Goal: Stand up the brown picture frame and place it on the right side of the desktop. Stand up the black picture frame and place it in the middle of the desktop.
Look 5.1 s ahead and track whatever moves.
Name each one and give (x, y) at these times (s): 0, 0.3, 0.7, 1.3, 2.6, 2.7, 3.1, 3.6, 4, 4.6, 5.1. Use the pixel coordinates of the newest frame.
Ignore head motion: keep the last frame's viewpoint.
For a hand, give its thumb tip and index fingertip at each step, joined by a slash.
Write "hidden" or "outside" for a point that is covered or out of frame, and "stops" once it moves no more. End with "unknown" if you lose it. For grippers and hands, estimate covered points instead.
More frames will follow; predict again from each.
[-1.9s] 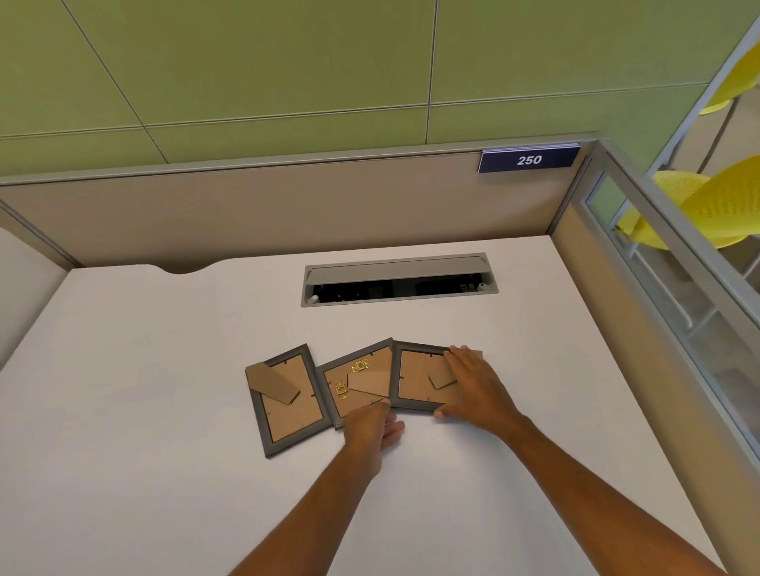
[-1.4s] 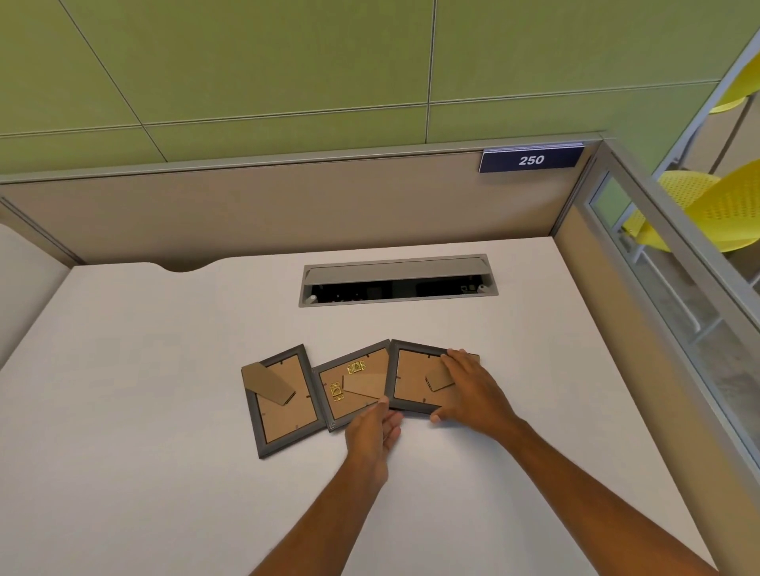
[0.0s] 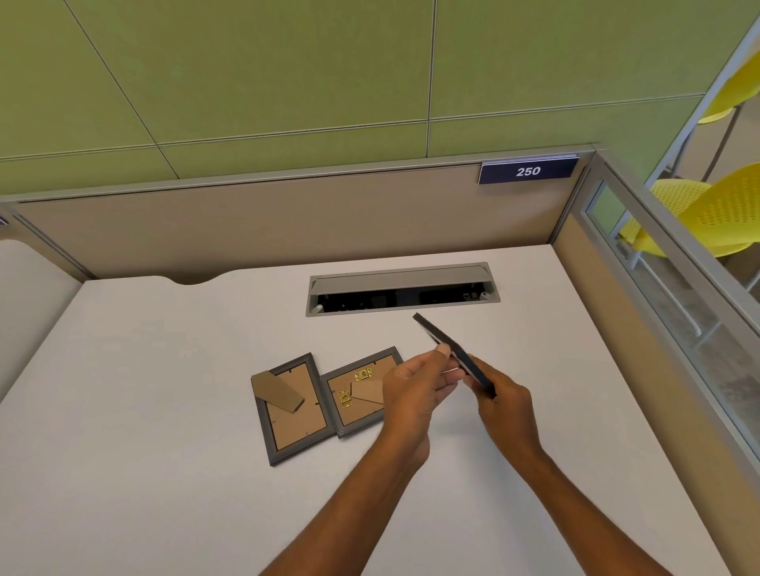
brown picture frame with birthday print: (455, 354) (466, 355) (465, 359) (486, 357) (487, 337) stops
left hand: (443, 350)/(451, 356) (416, 347)/(414, 338) (432, 337)/(435, 340) (455, 337)/(457, 340) (449, 297)/(469, 321) (451, 300)/(472, 319) (459, 300)/(465, 323) (408, 320)/(416, 334) (352, 339)/(365, 350) (309, 376)/(315, 371) (328, 377)/(330, 368)
right hand: (467, 385)/(473, 362) (467, 370)/(475, 358) (466, 375)/(467, 360) (490, 367)/(489, 354) (539, 320)/(500, 319) (539, 321)/(499, 320) (544, 320)/(504, 323) (553, 365)/(534, 371) (465, 390)/(461, 391) (378, 433)/(379, 409) (365, 444)/(364, 423)

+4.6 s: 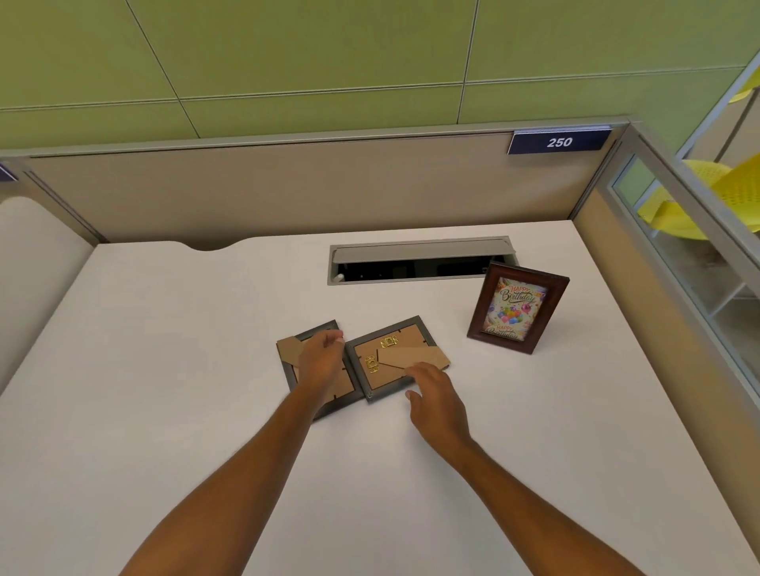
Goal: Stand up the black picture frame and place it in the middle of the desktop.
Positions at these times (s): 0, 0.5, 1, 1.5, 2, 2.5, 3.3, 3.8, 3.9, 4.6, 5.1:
black picture frame with flower print: (395, 356) (394, 357) (393, 356) (400, 350) (410, 336) (419, 335) (413, 336) (415, 321) (415, 316) (414, 302) (414, 304)
left hand: (339, 341)/(344, 337) (356, 343)/(357, 335) (354, 336)/(358, 332) (361, 325)/(364, 330) (378, 304)/(381, 315) (385, 300)/(392, 306) (386, 299)/(391, 311) (388, 290)/(394, 299) (389, 287)/(396, 294) stops
right hand: (408, 396)/(408, 374) (393, 408)/(392, 388) (387, 403)/(386, 389) (406, 390)/(408, 374) (437, 361)/(438, 344) (447, 329)/(446, 320) (446, 300)/(436, 308) (447, 286)/(432, 299) (449, 279)/(432, 291) (448, 261)/(428, 275) (443, 265)/(422, 278)

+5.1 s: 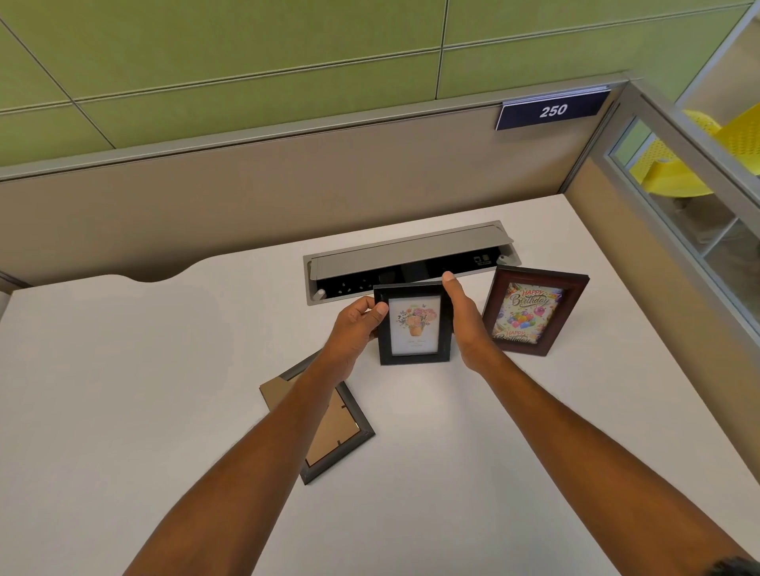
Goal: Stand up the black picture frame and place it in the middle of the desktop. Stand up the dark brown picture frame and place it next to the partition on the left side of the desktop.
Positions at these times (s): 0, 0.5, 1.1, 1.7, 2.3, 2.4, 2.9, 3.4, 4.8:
dark brown picture frame with donut print: (318, 417) (318, 417) (318, 417) (318, 417) (314, 416) (315, 417) (309, 404) (297, 407) (304, 371)
left hand: (381, 306)/(390, 307) (383, 306)/(391, 304) (346, 316)/(350, 318) (267, 419)/(279, 434) (276, 444)/(284, 446) (275, 445)/(285, 446) (262, 457)/(263, 428) (241, 445)/(258, 417) (262, 374)/(271, 360)
right hand: (445, 277)/(421, 294) (448, 289)/(436, 298) (430, 346)/(446, 324) (353, 415)/(367, 392) (342, 427)/(361, 401) (342, 428)/(360, 401) (347, 410)/(349, 401) (328, 397)/(332, 403) (339, 322)/(322, 346)

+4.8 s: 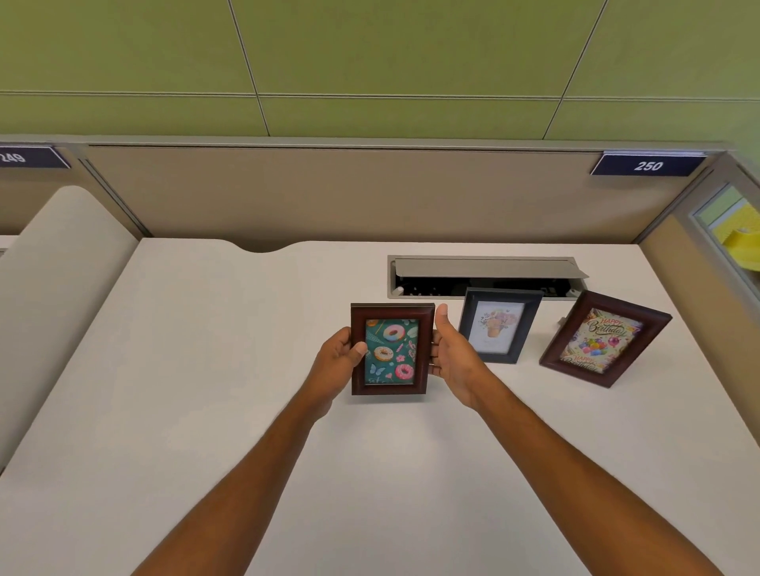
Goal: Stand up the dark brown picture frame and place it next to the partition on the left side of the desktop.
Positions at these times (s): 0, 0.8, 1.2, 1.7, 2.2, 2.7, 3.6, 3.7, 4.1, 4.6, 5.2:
dark brown picture frame with donut print: (391, 349) (391, 334) (391, 333) (391, 332) (372, 325) (265, 277) (145, 237) stops
left hand: (362, 341)/(367, 333) (363, 330)/(371, 322) (351, 319)/(362, 322) (343, 310)/(370, 321) (318, 293)/(354, 305) (191, 249)/(239, 262) (74, 221)/(120, 227) (74, 221)/(119, 225) (79, 221)/(118, 224) (88, 267)/(114, 271) (163, 314)/(206, 322)
right hand: (440, 309)/(412, 330) (435, 296)/(411, 315) (434, 304)/(416, 317) (431, 308)/(409, 321) (409, 291)/(387, 309) (287, 235)/(271, 256) (153, 192)/(151, 219) (153, 192)/(148, 219) (151, 192)/(145, 217) (170, 212)/(181, 229) (248, 296)/(253, 305)

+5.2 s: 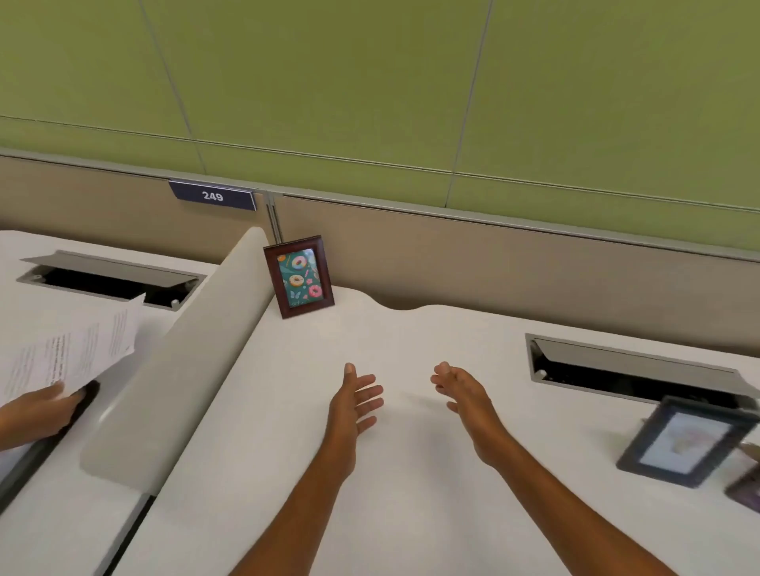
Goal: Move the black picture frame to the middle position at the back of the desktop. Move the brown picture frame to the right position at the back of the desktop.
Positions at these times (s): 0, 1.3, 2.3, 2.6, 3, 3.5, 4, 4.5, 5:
black picture frame with flower print: (685, 442) (686, 444) (608, 400) (554, 353) (518, 322) (507, 318) stops
left hand: (350, 369)/(378, 382) (698, 412)/(698, 429) (608, 351)/(617, 364) (549, 307)/(560, 322) (508, 278)/(518, 292) (497, 277)/(499, 293) (489, 287)/(473, 299) (528, 362)/(525, 377) (708, 401)/(705, 425)
right hand: (441, 367)/(433, 373) outside/(752, 436) (681, 367)/(644, 376) (621, 317)/(588, 331) (569, 288)/(552, 303) (554, 286)/(539, 298) (569, 290)/(543, 300) (661, 361)/(620, 367) outside

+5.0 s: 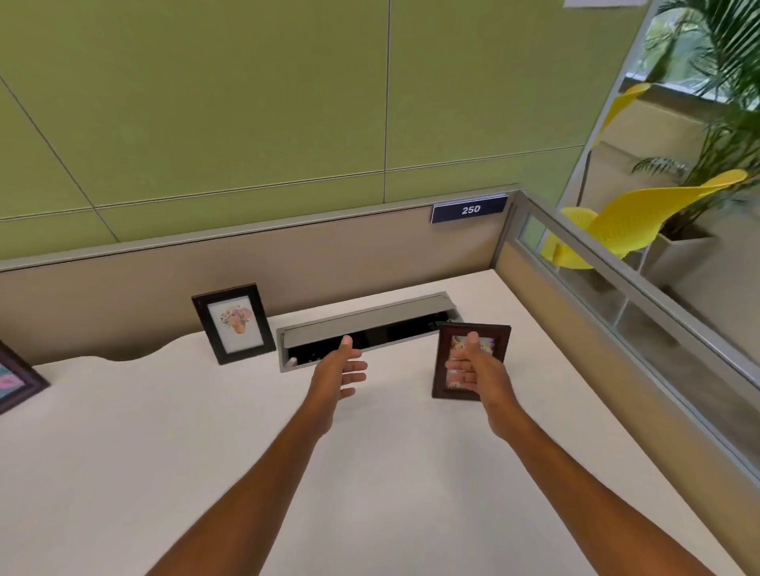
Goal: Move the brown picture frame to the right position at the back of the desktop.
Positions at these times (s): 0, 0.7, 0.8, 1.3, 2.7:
brown picture frame with birthday print: (470, 361) (471, 362) (470, 361) (492, 325) (493, 267)
left hand: (347, 340)/(363, 358) (451, 324)/(466, 341) (450, 324)/(466, 340) (473, 285)/(487, 302) (473, 237)/(485, 252)
right hand: (470, 336)/(450, 358) (515, 326)/(489, 346) (514, 327)/(492, 345) (535, 290)/(511, 308) (526, 240)/(507, 251)

